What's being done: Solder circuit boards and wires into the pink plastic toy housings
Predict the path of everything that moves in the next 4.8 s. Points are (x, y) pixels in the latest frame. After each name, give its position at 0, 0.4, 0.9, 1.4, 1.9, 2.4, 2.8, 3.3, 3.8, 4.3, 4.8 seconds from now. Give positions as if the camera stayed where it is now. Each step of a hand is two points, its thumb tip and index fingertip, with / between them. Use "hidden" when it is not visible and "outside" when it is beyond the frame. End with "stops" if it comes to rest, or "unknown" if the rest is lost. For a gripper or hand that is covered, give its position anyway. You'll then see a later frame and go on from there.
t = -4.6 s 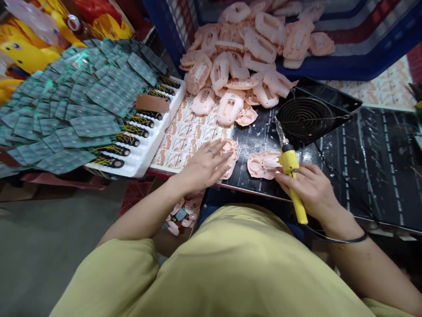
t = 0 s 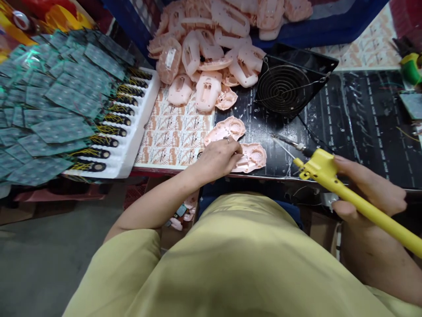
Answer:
yellow soldering iron: (333, 179) (310, 175) (309, 171) (305, 170) (320, 175) (315, 187) (305, 186) (317, 176) (277, 162) (277, 155) (265, 129)
pink plastic toy housing: (247, 158) (246, 158) (245, 159) (246, 159) (247, 159) (247, 158) (248, 159) (248, 159) (237, 162) stops
pink plastic toy housing: (225, 131) (225, 131) (225, 131) (225, 131) (225, 131) (225, 131) (225, 131) (225, 131) (230, 129) (234, 134) (234, 134)
left hand: (236, 153)/(236, 155) (236, 154)/(236, 156) (236, 155)/(236, 157) (235, 154)/(236, 157) (235, 155)/(236, 157) (241, 161)/(237, 162) (240, 161)/(236, 163) (240, 161)/(237, 163) (227, 135)/(226, 132) (112, 99)/(98, 92) (112, 109)/(115, 116)
right hand: (328, 202)/(335, 165) (302, 179)/(309, 169) (306, 177)/(314, 174) (299, 179)/(304, 176) (308, 178)/(322, 158) (306, 190)/(316, 178) (296, 194)/(304, 193) (306, 183)/(318, 172) (265, 175)/(261, 169) (267, 161)/(260, 160) (259, 144)/(250, 136)

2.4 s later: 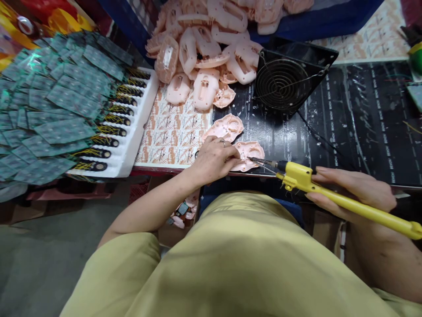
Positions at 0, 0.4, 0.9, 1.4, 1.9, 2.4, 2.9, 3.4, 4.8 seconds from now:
yellow soldering iron: (313, 185) (303, 184) (315, 174) (276, 159) (276, 153) (263, 126) (246, 114) (229, 121) (251, 108)
pink plastic toy housing: (224, 129) (224, 129) (224, 129) (228, 127) (232, 132) (232, 132) (233, 133) (216, 137) (234, 132)
brown and green circuit board with wires: hidden hidden hidden hidden hidden hidden (49, 108) (193, 145) (193, 145)
left hand: (240, 159)/(236, 161) (239, 159)/(235, 161) (238, 160)/(235, 162) (225, 133)/(225, 130) (111, 99)/(98, 93) (112, 109)/(116, 116) (59, 86)/(78, 95) (198, 113)/(207, 114) (220, 125)/(222, 126)
right hand: (305, 188)/(314, 176) (294, 192)/(302, 191) (305, 181)/(316, 170) (264, 173)/(259, 167) (266, 159)/(258, 158) (257, 142)/(247, 133) (246, 130)/(239, 122) (202, 154)/(216, 132) (248, 127)/(240, 119)

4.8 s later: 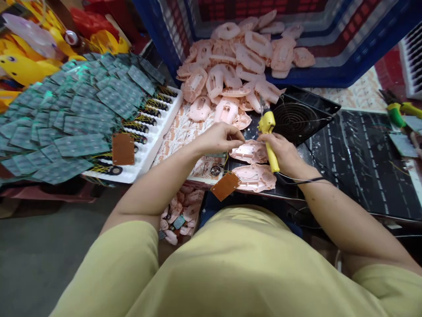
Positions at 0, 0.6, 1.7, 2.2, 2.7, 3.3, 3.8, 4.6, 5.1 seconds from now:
yellow soldering iron: (268, 134) (327, 171) (306, 180) (296, 180) (308, 174) (302, 171) (315, 166) (336, 177) (318, 175)
pink plastic toy housing: (250, 151) (251, 152) (251, 151) (250, 151) (250, 152) (251, 151) (251, 151) (234, 151) hidden
brown and green circuit board with wires: (225, 186) (225, 186) (225, 186) (225, 186) (225, 186) (225, 186) (225, 186) (217, 196) hidden
brown and green circuit board with wires: (214, 159) hidden hidden hidden hidden hidden hidden (209, 151) hidden
left hand: (241, 145)/(243, 146) (245, 152)/(245, 151) (245, 152)/(245, 151) (246, 152)/(245, 151) (245, 152)/(244, 151) (245, 147)/(244, 150) (243, 147)/(244, 149) (250, 189)/(257, 168) (189, 187)/(193, 176)
right hand: (264, 149)/(258, 142) (312, 178)/(334, 153) (295, 185)/(304, 185) (288, 187)/(295, 187) (298, 177)/(308, 166) (293, 176)/(299, 170) (305, 173)/(313, 168) (325, 179)/(351, 167) (309, 179)/(326, 171)

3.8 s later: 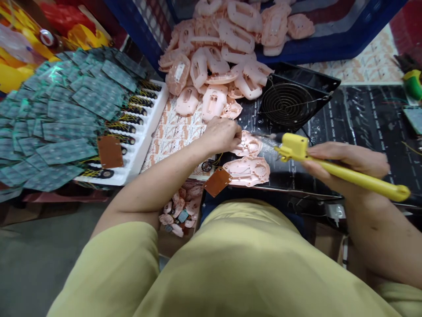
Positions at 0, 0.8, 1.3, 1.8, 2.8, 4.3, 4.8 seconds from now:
yellow soldering iron: (308, 156) (333, 166) (312, 165) (334, 169) (262, 163) hidden (263, 158)
pink plastic toy housing: (243, 144) (224, 145) hidden hidden hidden hidden hidden
brown and green circuit board with wires: (217, 182) (209, 193) hidden hidden hidden hidden hidden
brown and green circuit board with wires: (110, 151) (110, 151) (110, 151) (110, 151) (110, 151) (119, 150) (223, 166)
pink plastic toy housing: (214, 103) (214, 103) (214, 103) (217, 102) (212, 128) (236, 139) (236, 139)
pink plastic toy housing: (231, 109) (231, 109) (231, 109) (231, 109) (245, 162) hidden (243, 170)
left hand: (234, 140)/(236, 141) (243, 184)/(250, 160) (178, 186)/(184, 175) (230, 127)/(227, 109) (211, 125)/(222, 112) (118, 148)/(109, 150) (209, 168)/(205, 166)
right hand: (298, 164)/(305, 158) (320, 169)/(349, 154) (304, 169)/(321, 160) (304, 182)/(316, 164) (249, 181)/(248, 173) unknown

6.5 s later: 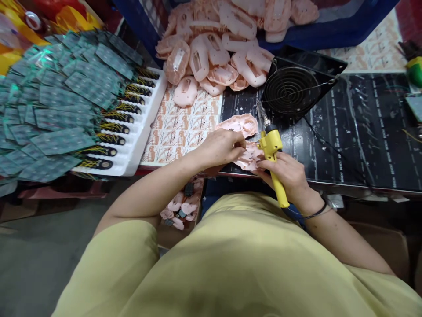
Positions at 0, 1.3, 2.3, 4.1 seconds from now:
yellow soldering iron: (272, 156) (328, 185) hidden (306, 168)
right hand: (257, 169)/(258, 165) (313, 194)/(319, 191) unknown

